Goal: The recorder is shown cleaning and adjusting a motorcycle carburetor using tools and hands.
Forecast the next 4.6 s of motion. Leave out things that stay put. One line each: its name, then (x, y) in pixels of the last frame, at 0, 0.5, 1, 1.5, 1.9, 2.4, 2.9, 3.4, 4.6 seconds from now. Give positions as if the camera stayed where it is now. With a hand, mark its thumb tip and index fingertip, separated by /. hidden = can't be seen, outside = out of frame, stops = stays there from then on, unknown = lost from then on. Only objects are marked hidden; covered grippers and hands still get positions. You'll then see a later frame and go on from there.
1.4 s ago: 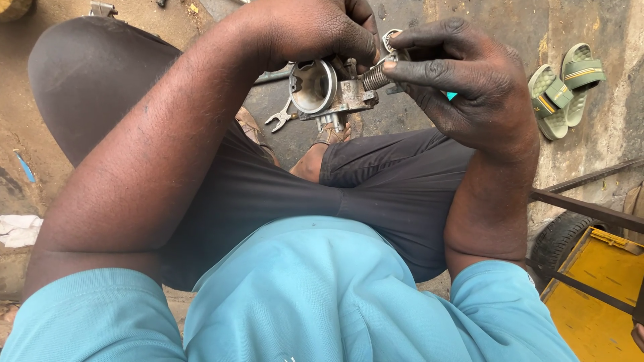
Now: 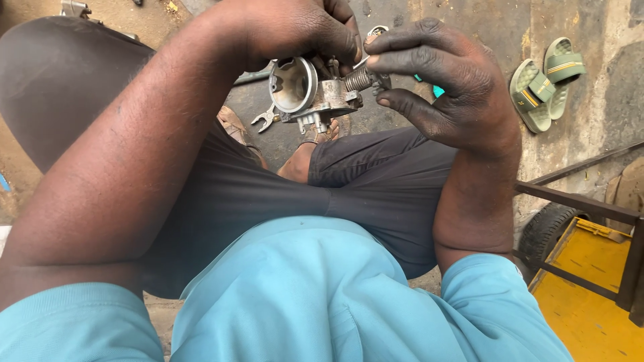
silver metal carburetor: (317, 93) (323, 92) (328, 93) (372, 61) (362, 77) (363, 77) (371, 79) (370, 86) (354, 98)
small metal throttle pulley: (380, 78) (380, 76) (388, 69) (408, 48) (419, 57) (436, 64) (427, 46) (431, 43) hidden
left hand: (353, 62)/(357, 60) (357, 60)/(354, 56) (358, 69)/(356, 57) (366, 62)/(363, 34) (367, 67)/(347, 52) (370, 50)/(355, 42) (372, 48)/(372, 28) (373, 47)/(379, 34) (374, 60)/(374, 64)
right hand: (373, 104)/(371, 68) (370, 109)/(370, 59) (371, 103)/(379, 49) (386, 77)/(402, 28) (391, 75)/(408, 40) (389, 66)/(402, 20) (378, 46)/(388, 21) (382, 44)/(396, 36) (379, 80)/(395, 54)

